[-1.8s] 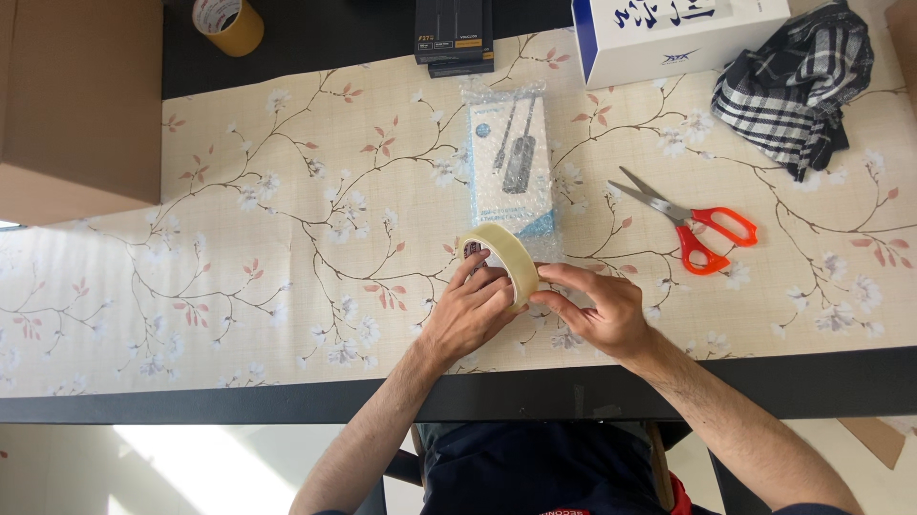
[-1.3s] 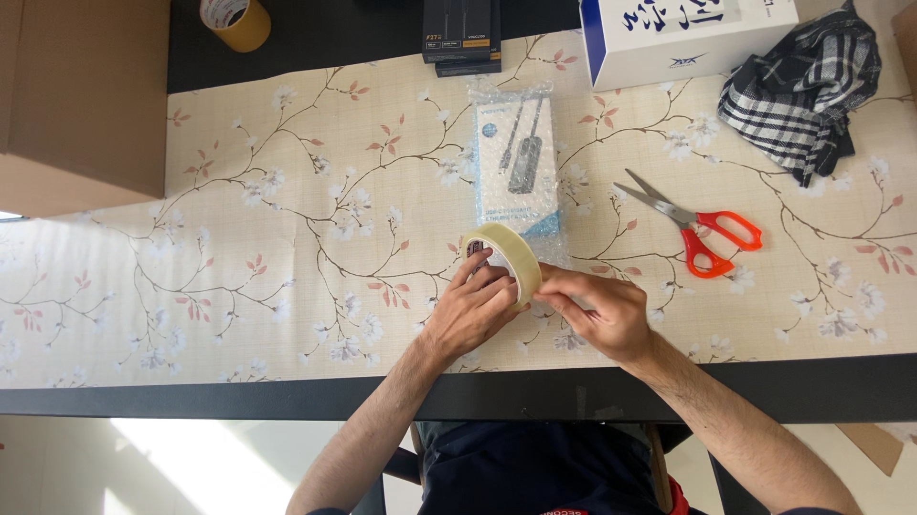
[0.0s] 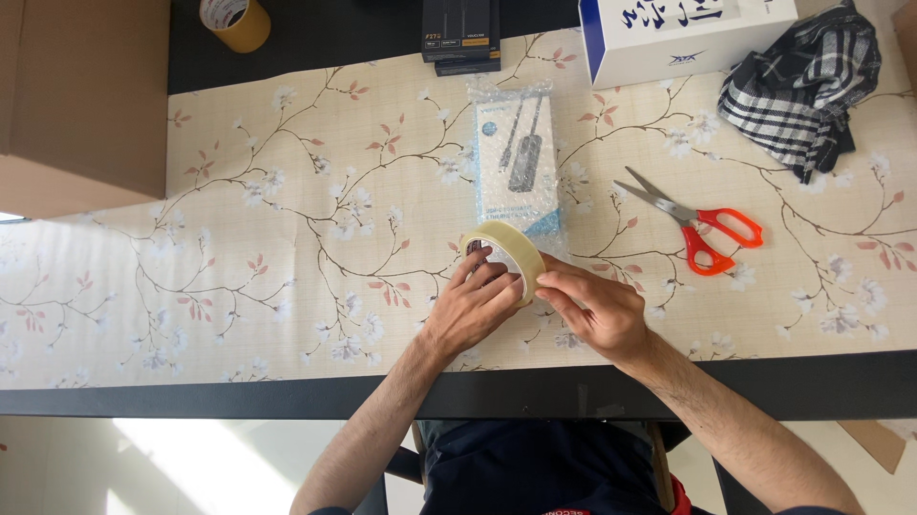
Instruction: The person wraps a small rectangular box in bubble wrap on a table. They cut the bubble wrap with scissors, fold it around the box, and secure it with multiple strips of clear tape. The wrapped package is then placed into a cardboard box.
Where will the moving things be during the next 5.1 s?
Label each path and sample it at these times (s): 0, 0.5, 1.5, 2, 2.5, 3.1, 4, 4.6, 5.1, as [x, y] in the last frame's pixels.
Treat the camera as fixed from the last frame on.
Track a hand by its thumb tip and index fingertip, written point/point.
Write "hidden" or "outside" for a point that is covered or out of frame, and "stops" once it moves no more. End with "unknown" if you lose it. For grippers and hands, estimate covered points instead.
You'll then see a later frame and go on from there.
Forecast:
right hand: [544, 289]/[539, 278] [535, 298]/[527, 294] [538, 298]/[532, 293] [534, 294]/[532, 283] [548, 286]/[541, 277] [550, 277]/[556, 270] [563, 272]/[550, 274] [535, 304]/[549, 283] [547, 267]/[537, 259]

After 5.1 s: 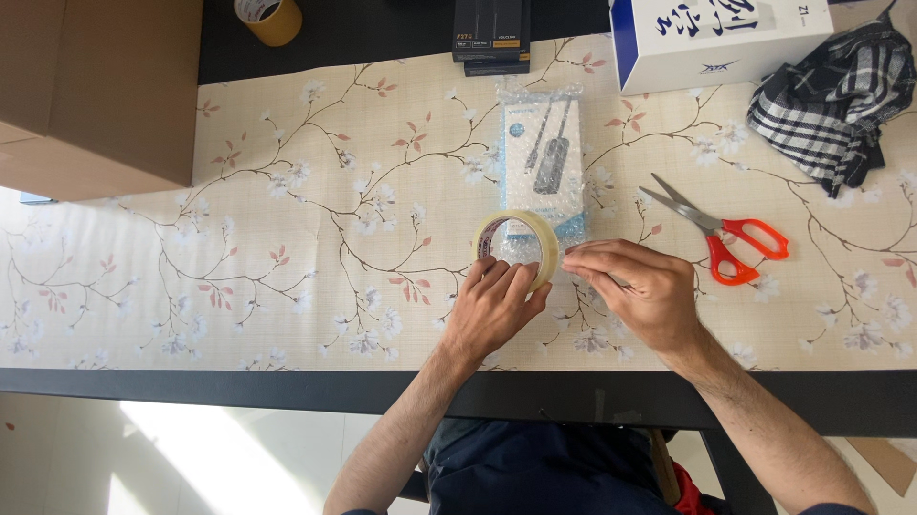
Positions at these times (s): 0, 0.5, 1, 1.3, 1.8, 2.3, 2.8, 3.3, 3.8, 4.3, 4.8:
clear tape roll: [514, 252] [515, 260] [557, 318] [562, 316] [592, 312] [623, 308] [612, 307] [608, 280] [560, 292] [550, 279] [553, 275]
bubble-wrapped white and blue box: [542, 167] [542, 167] [542, 167] [542, 167] [542, 167] [542, 167] [542, 167] [538, 166] [536, 164] [538, 160] [539, 147]
left hand: [542, 281]/[534, 274] [526, 312]/[520, 288] [564, 359]/[577, 357] [590, 369]/[585, 352] [526, 290]/[545, 265] [545, 262]/[543, 261] [537, 268]/[530, 257] [540, 241]/[542, 232] [540, 230]/[544, 209] [528, 244]/[541, 236] [545, 248]/[540, 235]
right hand: [574, 268]/[566, 259] [570, 241]/[563, 238] [576, 273]/[570, 272] [583, 273]/[572, 275] [601, 277]/[601, 269] [595, 247]/[584, 245] [580, 239]/[576, 242] [603, 226]/[600, 223] [569, 228]/[569, 221] [560, 212]/[561, 209] [550, 210]/[546, 205]

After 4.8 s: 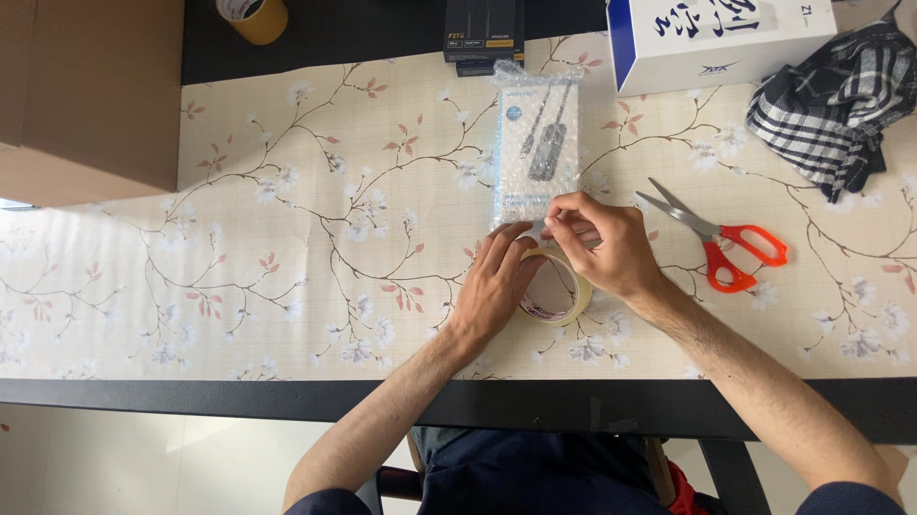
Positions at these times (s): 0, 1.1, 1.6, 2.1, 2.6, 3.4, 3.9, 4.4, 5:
clear tape roll: [552, 286] [548, 270] [544, 268] [545, 269] [549, 262] [552, 281] stops
bubble-wrapped white and blue box: [537, 154] [541, 140] stops
orange-handled scissors: [712, 233] [712, 233] [712, 233] [712, 233] [712, 233] [712, 233] [716, 240] [664, 272] [617, 247]
left hand: [544, 258]/[538, 244] [543, 254]/[532, 237] [540, 263]/[530, 241] [538, 262]/[530, 246] [533, 280]/[550, 275] [565, 323]/[550, 312] [563, 327]/[559, 301] [556, 324]/[547, 316] [553, 324]/[554, 308]
right hand: [548, 220]/[545, 215] [543, 186]/[543, 177] [548, 188]/[543, 186] [551, 196]/[547, 188] [546, 203]/[542, 178] [562, 215]/[555, 179] [720, 282]/[751, 249] [693, 314]/[663, 283] [650, 268]/[636, 267]

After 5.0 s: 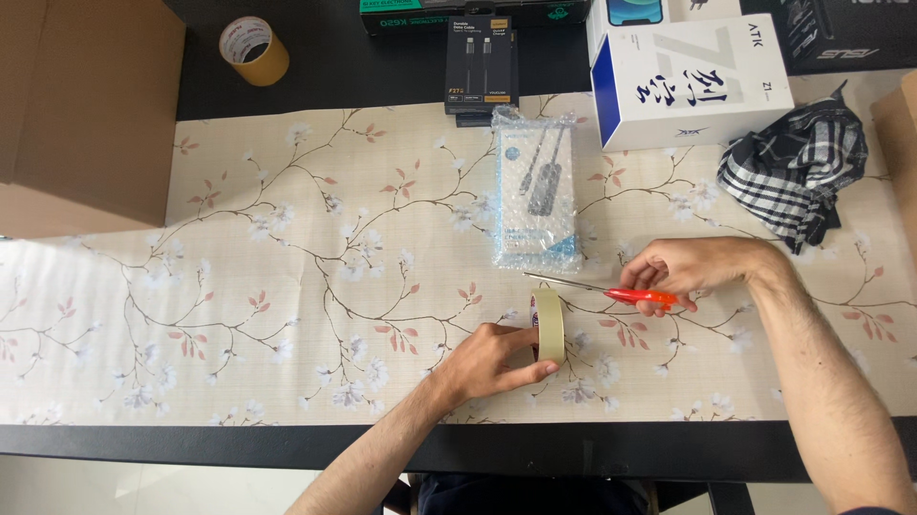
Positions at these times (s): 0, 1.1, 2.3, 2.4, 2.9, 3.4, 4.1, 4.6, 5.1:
clear tape roll: [547, 328] [433, 255] [440, 271] stops
bubble-wrapped white and blue box: [534, 192] [534, 192] [538, 188] [538, 188] [535, 183] [536, 191] [554, 212] [593, 240] [611, 269]
orange-handled scissors: [609, 292] [689, 283] [698, 286] stops
left hand: [553, 369]/[551, 352] [465, 271]/[458, 270] [532, 253]/[545, 242] [542, 259]/[547, 243] [538, 265]/[547, 244] [539, 273]/[545, 242] [551, 300]/[523, 235] [617, 383]/[641, 343] [597, 333]/[561, 277]
right hand: [641, 313]/[626, 311] [702, 317]/[713, 288] [550, 290]/[552, 276] [538, 296]/[551, 275] [547, 272]/[549, 249] [560, 272]/[568, 232] [622, 278]/[598, 249] [655, 294]/[607, 273] [634, 358]/[674, 293]

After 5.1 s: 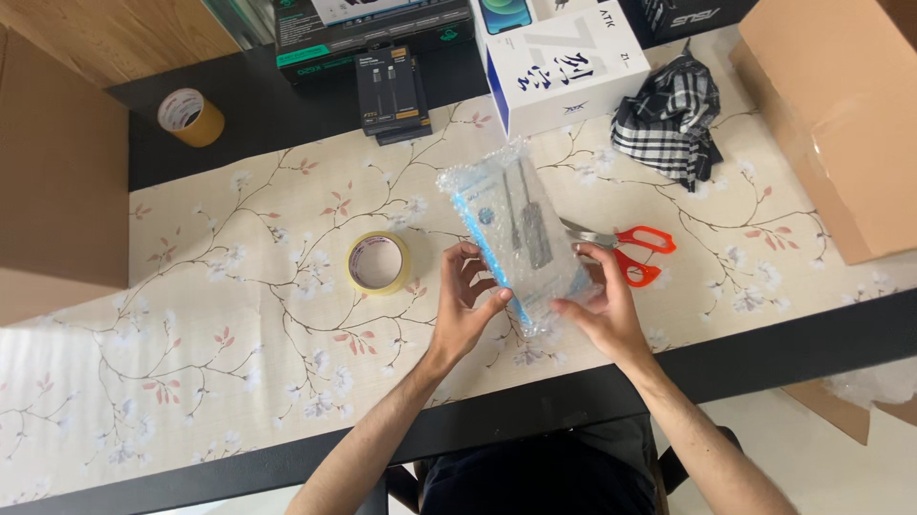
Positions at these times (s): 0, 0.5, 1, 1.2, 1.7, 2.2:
bubble-wrapped white and blue box: [517, 237] [593, 228] [682, 184] [748, 152] outside outside
left hand: [513, 294]/[475, 254] [592, 291]/[546, 230] [691, 225]/[639, 160] [754, 187]/[705, 123] outside outside
right hand: [546, 308]/[573, 246] [602, 314]/[650, 262] [710, 278]/[745, 236] [787, 261]/[827, 212] outside outside

